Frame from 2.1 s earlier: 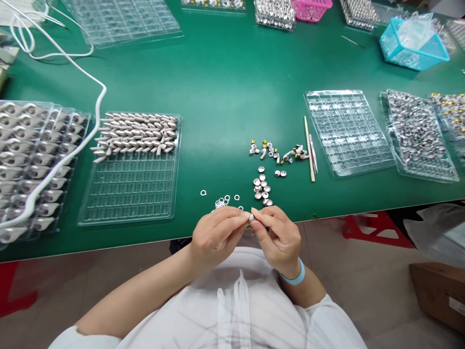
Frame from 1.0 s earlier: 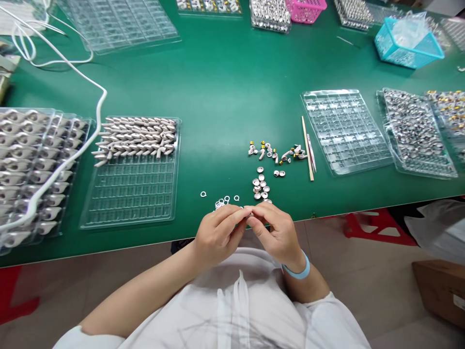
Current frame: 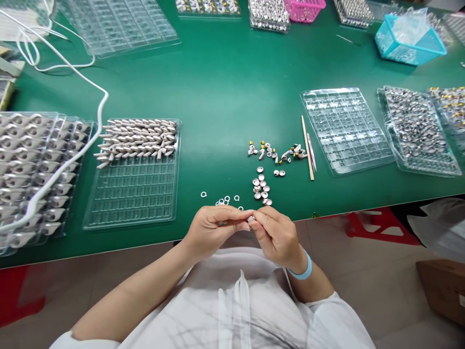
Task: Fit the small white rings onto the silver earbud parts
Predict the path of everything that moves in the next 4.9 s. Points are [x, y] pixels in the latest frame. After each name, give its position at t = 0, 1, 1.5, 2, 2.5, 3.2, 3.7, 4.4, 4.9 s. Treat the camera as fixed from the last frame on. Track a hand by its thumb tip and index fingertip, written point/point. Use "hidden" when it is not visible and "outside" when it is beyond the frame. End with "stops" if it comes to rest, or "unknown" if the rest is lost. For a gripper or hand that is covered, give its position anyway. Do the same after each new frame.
silver earbud with stem: [251, 220] [249, 222] [247, 219] [244, 216] [246, 221] [245, 224] [242, 222] [244, 217] [246, 214]
left hand: [251, 226]/[255, 216] [241, 226]/[255, 224] [241, 220]/[254, 219] [242, 219]/[250, 213] [244, 225]/[253, 216] [243, 226]/[253, 225] [241, 222]/[250, 219] [243, 221]/[242, 217] [243, 219]/[249, 215]
right hand: [257, 225]/[246, 217] [254, 231]/[244, 222] [253, 225]/[242, 220] [250, 223]/[239, 216] [252, 226]/[243, 224] [250, 231]/[242, 225] [248, 228]/[239, 224] [252, 222]/[239, 207] [251, 219]/[243, 207]

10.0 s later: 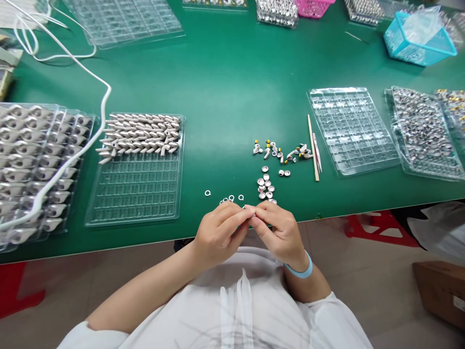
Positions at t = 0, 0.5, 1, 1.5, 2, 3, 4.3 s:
silver earbud with stem: [252, 216] [252, 220] [254, 221] [253, 222] [252, 222] [247, 214] [114, 160]
left hand: [247, 221]/[257, 214] [244, 224]/[256, 219] [247, 228]/[259, 222] [245, 227]/[257, 222] [240, 228]/[255, 224] [241, 221]/[252, 220] [112, 163]/[114, 164]
right hand: [253, 220]/[242, 213] [257, 224]/[246, 211] [256, 229]/[245, 214] [257, 226]/[246, 213] [255, 229]/[244, 216] [253, 225]/[243, 208] [283, 207]/[280, 196]

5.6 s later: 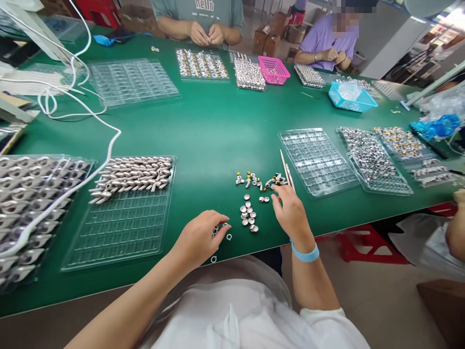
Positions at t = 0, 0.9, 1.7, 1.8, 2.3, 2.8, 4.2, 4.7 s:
silver earbud part with yellow tab: [270, 183] [256, 237] [242, 247] [243, 244] [244, 250] [239, 252] [280, 236] [264, 235]
small white ring: hidden [249, 239] [238, 243] [237, 241] [239, 246] [235, 250] hidden hidden
left hand: [226, 225]/[227, 223] [241, 248]/[249, 243] [233, 246]/[236, 248] [233, 245]/[236, 246] [233, 247]/[237, 251] [229, 250]/[230, 256] [240, 228]/[244, 226] [243, 230]/[247, 231]
right hand: [275, 195]/[270, 186] [260, 241]/[257, 233] [236, 255]/[236, 238] [238, 250]/[236, 241] [245, 249]/[241, 252] [243, 252]/[239, 257] [275, 233]/[275, 233] [265, 237]/[264, 238]

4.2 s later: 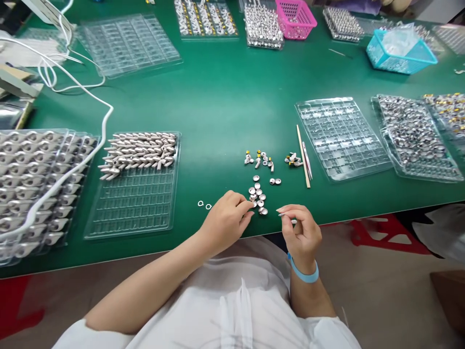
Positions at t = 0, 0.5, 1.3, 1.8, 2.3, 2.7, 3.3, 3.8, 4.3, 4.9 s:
silver earbud part with yellow tab: [292, 222] [274, 219] [247, 233] [249, 224] [248, 224] [251, 223] [247, 217] [245, 219] [247, 222] [252, 224]
round silver earbud cap: [254, 204] [255, 208] [239, 220] [240, 224] [240, 223] [240, 226] [239, 223] [240, 225] [240, 226] [245, 231]
left hand: [249, 210]/[252, 208] [252, 212]/[255, 214] [241, 221]/[246, 218] [241, 228]/[246, 223] [241, 227]/[247, 223] [240, 229]/[248, 225] [245, 225]/[244, 222] [246, 228]/[243, 224] [244, 228]/[243, 226] [246, 233]/[251, 227]
right hand: [286, 218]/[286, 219] [274, 221]/[273, 223] [253, 232]/[249, 236] [252, 224]/[252, 232] [250, 223]/[251, 231] [250, 225]/[251, 230] [251, 220]/[248, 219] [249, 221]/[248, 220] [247, 236]/[244, 217] [249, 232]/[248, 226]

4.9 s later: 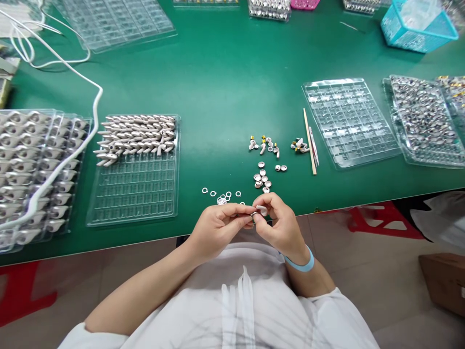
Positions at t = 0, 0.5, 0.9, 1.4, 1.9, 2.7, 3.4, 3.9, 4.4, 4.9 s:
round silver earbud cap: [254, 216] [255, 218] [253, 216] [252, 212] [252, 214] [255, 206] [254, 211] [250, 213] [247, 207] [251, 205]
left hand: [254, 219]/[259, 213] [252, 222]/[257, 217] [249, 221]/[253, 217] [255, 214]/[254, 211] [254, 214]/[251, 213] [249, 212]/[251, 208] [255, 214]/[256, 209] [253, 218]/[252, 214] [250, 210]/[250, 206] [252, 209]/[252, 203]
right hand: [257, 218]/[256, 212] [254, 222]/[257, 214] [251, 219]/[252, 212] [258, 213]/[254, 207] [259, 218]/[255, 209] [264, 210]/[264, 200] [256, 213]/[255, 203] [260, 215]/[255, 205] [258, 214]/[254, 211] [261, 216]/[256, 212]

